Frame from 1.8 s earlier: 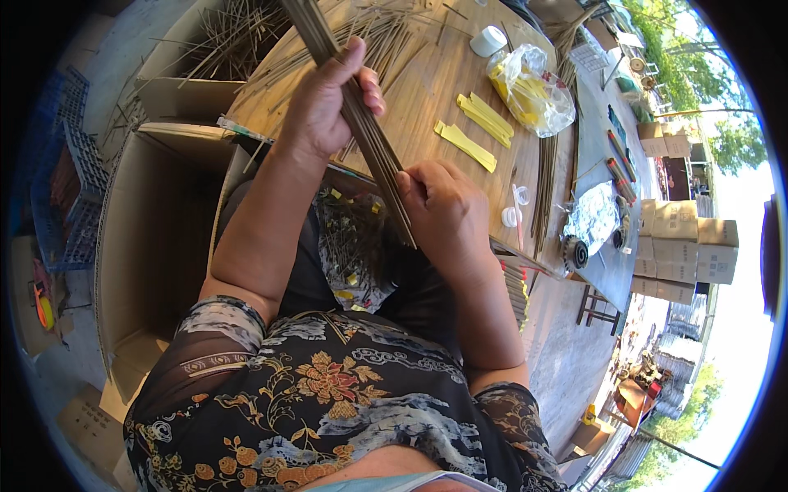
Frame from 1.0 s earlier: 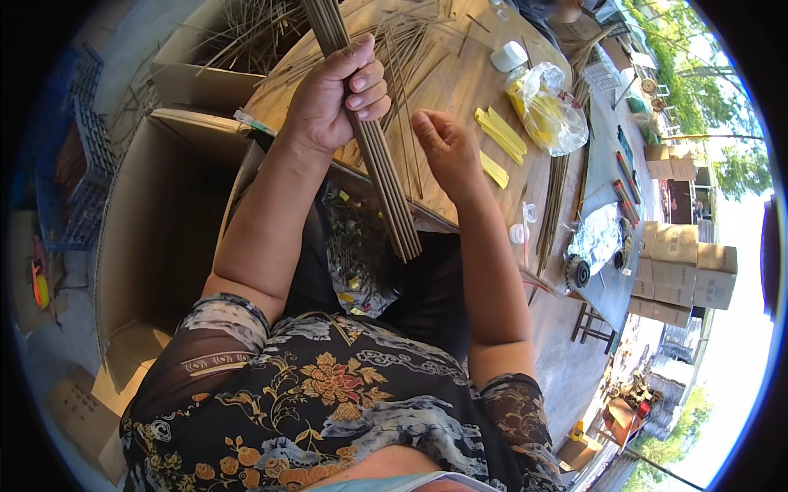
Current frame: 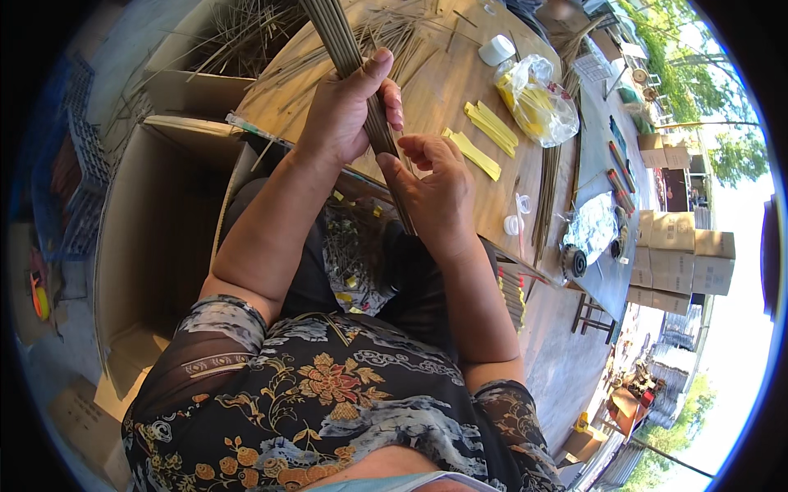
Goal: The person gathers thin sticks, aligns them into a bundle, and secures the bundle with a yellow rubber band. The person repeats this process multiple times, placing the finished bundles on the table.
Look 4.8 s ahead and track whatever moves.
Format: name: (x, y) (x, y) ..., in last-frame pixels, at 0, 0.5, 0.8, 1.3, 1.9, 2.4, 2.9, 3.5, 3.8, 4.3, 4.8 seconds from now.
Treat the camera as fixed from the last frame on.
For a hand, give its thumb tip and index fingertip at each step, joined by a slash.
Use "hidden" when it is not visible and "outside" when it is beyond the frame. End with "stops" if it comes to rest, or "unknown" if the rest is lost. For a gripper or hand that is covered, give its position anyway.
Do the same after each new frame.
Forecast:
bundle of thin brown sticks: (372, 113) (379, 115) (380, 116) (364, 108) (334, 103) (340, 108) (348, 105) (451, 95) (445, 109) (440, 102) (402, 111)
a few thin brown sticks: hidden hidden (393, 149) (400, 164) (458, 139) (396, 116) hidden hidden hidden hidden hidden
left hand: (382, 53)/(389, 80) (395, 63)/(397, 84) (395, 63)/(399, 90) (359, 38)/(361, 75) (318, 24)/(312, 53) (335, 29)/(330, 60) (357, 34)/(346, 66) (516, 85)/(491, 94) (500, 118)/(476, 127) (490, 106)/(471, 113) outside/(384, 13)
right hand: (389, 160)/(407, 144) (386, 162)/(401, 162) (390, 163)/(398, 160) (402, 186)/(410, 184) (454, 171)/(458, 173) (391, 117)/(399, 116) (406, 131)/(404, 130) (408, 148)/(438, 103) (415, 127)/(424, 118) (414, 126)/(423, 116) (392, 194)/(398, 193)

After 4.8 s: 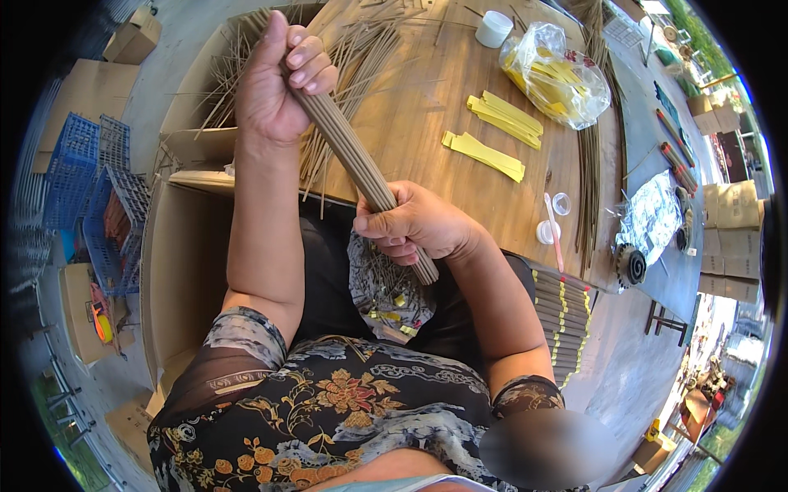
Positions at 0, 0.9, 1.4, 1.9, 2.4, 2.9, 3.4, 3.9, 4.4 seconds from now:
bundle of thin brown sticks: (341, 138) (375, 138) (374, 144) (371, 146) (348, 135) (393, 120) (417, 107) (379, 105) (441, 293)
left hand: (270, 16)/(285, 45) (378, 57)/(377, 88) (375, 58)/(372, 88) (366, 59)/(370, 89) (392, 64)/(375, 102) (450, 104)/(427, 122) (464, 102)/(440, 119) (427, 81)/(409, 115) (501, 326)/(454, 334)
right hand: (363, 227)/(372, 223) (361, 191)/(373, 197) (359, 182)/(376, 194) (359, 186)/(375, 193) (358, 175)/(374, 166) (380, 148)/(386, 130) (387, 144)/(393, 129) (378, 217)/(386, 209) (544, 365)/(539, 195)

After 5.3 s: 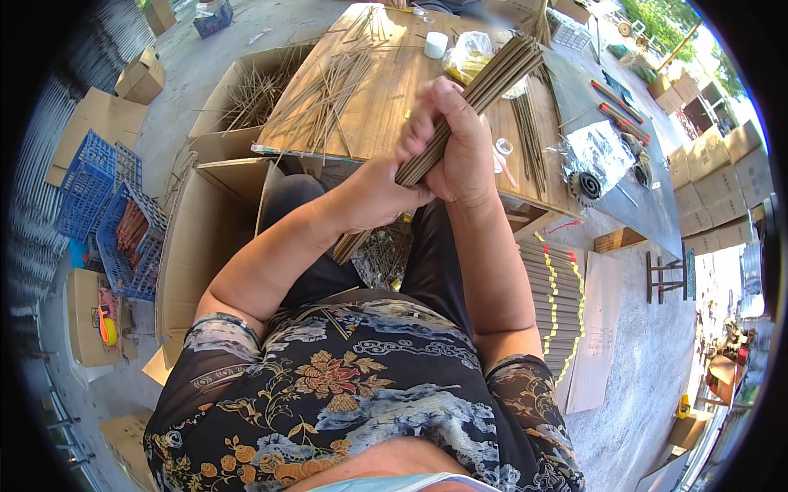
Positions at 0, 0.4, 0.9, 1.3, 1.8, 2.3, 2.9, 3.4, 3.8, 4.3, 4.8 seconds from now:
bundle of thin brown sticks: (425, 160) (417, 150) (412, 166) (415, 170) (393, 176) (387, 170) (382, 160) (357, 137) (353, 128) (356, 124) (356, 151)
yellow paper strip: (435, 119) (435, 119) (435, 119) (435, 119) (435, 119) (435, 119) (435, 119) (435, 119) (430, 122) (440, 93) (356, 156)
left hand: (434, 193)/(421, 187) (414, 172)/(409, 149) (415, 193)/(412, 184) (415, 202)/(412, 192) (379, 168)/(388, 203) (367, 172)/(384, 199) (360, 168)/(374, 197) (343, 138)/(356, 165) (342, 127)/(355, 152) (342, 123)/(355, 151) (349, 152)/(359, 178)
right hand: (446, 80)/(440, 110) (446, 80)/(443, 108) (432, 97)/(433, 131) (431, 105)/(435, 139) (412, 104)/(415, 133) (409, 101)/(412, 126) (394, 100)/(400, 120) (436, 71)/(437, 75) (430, 127)/(429, 126) (436, 94)/(437, 91) (368, 160)/(364, 169)

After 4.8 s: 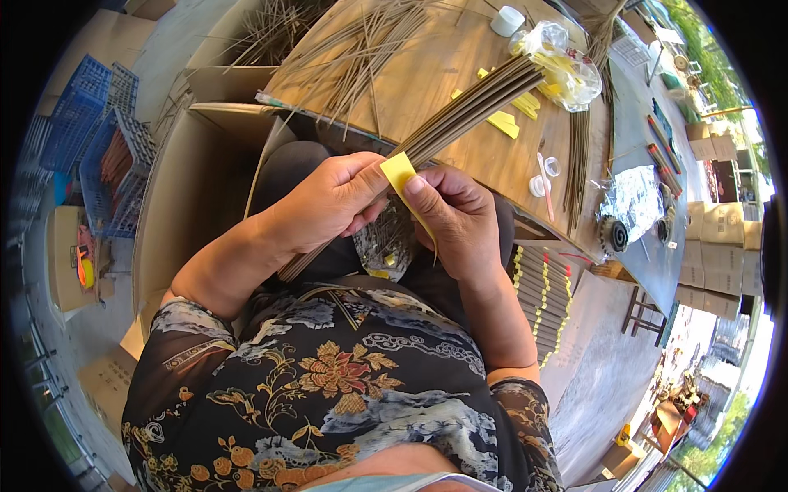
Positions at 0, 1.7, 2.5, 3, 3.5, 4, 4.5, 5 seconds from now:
bundle of thin brown sticks: (400, 160) (395, 188) (397, 179) (409, 196) (418, 231) (421, 234) (417, 212) (427, 212)
yellow paper strip: (401, 176) (388, 199) (393, 188) (381, 171) (394, 216) (387, 217) (384, 203) (392, 217)
left hand: (392, 163)/(395, 194) (376, 184)/(389, 224) (381, 182)/(395, 194) (392, 210)/(401, 172) (403, 230)/(410, 179) (404, 230)/(418, 240) (402, 216)/(399, 247) (406, 229)/(413, 204)
right hand: (416, 186)/(406, 191) (389, 211)/(398, 221) (396, 203)/(418, 201) (400, 225)/(402, 225) (413, 261)/(399, 238) (406, 271)/(400, 225) (415, 214)/(410, 203) (418, 214)/(416, 207)

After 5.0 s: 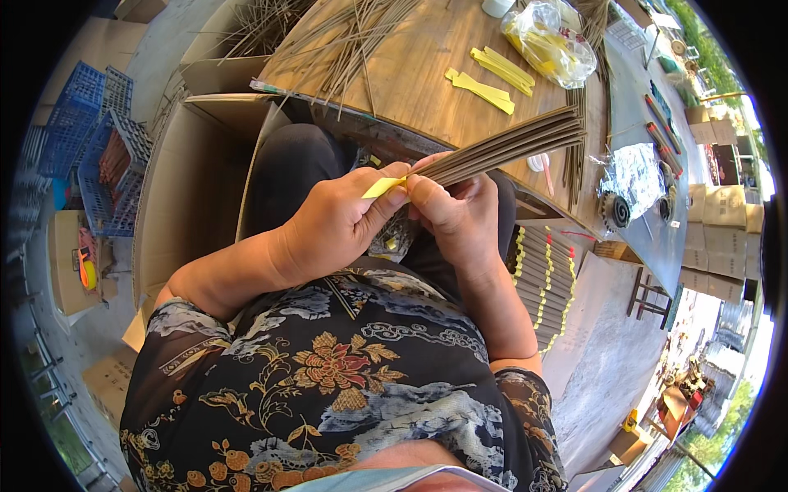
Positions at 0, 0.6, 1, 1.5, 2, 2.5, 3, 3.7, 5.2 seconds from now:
bundle of thin brown sticks: (422, 180) (428, 174) (432, 156) (425, 154) (425, 153) (422, 156) (426, 137) (468, 126) (471, 99)
yellow paper strip: (388, 186) (404, 202) (411, 186) (415, 181) (405, 167) (404, 172) (413, 162) (443, 152) (465, 121)
pale pink glue spatula: (545, 169) (545, 169) (545, 169) (545, 169) (545, 169) (545, 169) (545, 169) (545, 169) (568, 172)
left hand: (402, 197)/(408, 173) (395, 206)/(414, 154) (389, 188)/(414, 140) (393, 185)/(414, 132) (398, 191)/(420, 135) (393, 174)/(431, 168) (404, 136)/(419, 170) (445, 145)/(445, 151) (457, 106)/(474, 124)
right hand: (413, 180)/(411, 175) (418, 175)/(410, 177) (421, 159)/(415, 167) (409, 175)/(410, 151) (413, 180)/(411, 149) (405, 192)/(424, 160) (455, 118)/(454, 102) (506, 76)/(481, 70) (574, 185)/(571, 186)

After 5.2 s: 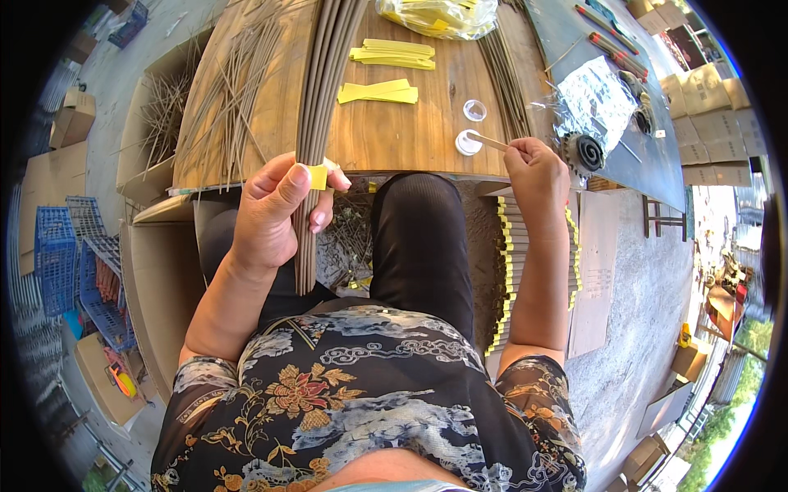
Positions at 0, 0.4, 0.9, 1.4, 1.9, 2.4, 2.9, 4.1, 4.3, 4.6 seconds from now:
bundle of thin brown sticks: (310, 148) (284, 143) (229, 163) (208, 180) (208, 179) (215, 171) (225, 164) (257, 172) (253, 170) (253, 166)
yellow paper strip: (314, 176) (289, 169) (241, 191) (218, 208) (218, 206) (226, 200) (235, 188) (252, 217) (239, 210) (240, 203)
pale pink glue spatula: (496, 144) (502, 139) (296, 197) (246, 234) (253, 237) (249, 236) (459, 113) (439, 179) stops
left hand: (295, 168)/(329, 170) (258, 156)/(312, 162) (207, 181)/(276, 175) (183, 200)/(250, 193) (186, 195)/(249, 193) (194, 188)/(257, 188) (203, 179)/(260, 180) (238, 216)/(276, 200) (249, 210)/(273, 202) (265, 192)/(269, 206)
right hand: (513, 151)/(513, 152) (533, 161)/(527, 156) (385, 187)/(372, 182) (337, 205)/(325, 201) (356, 217)/(349, 199) (365, 221)/(357, 199) (493, 163)/(498, 145) (280, 281)/(281, 270) (277, 279)/(274, 253) (276, 268)/(278, 237)

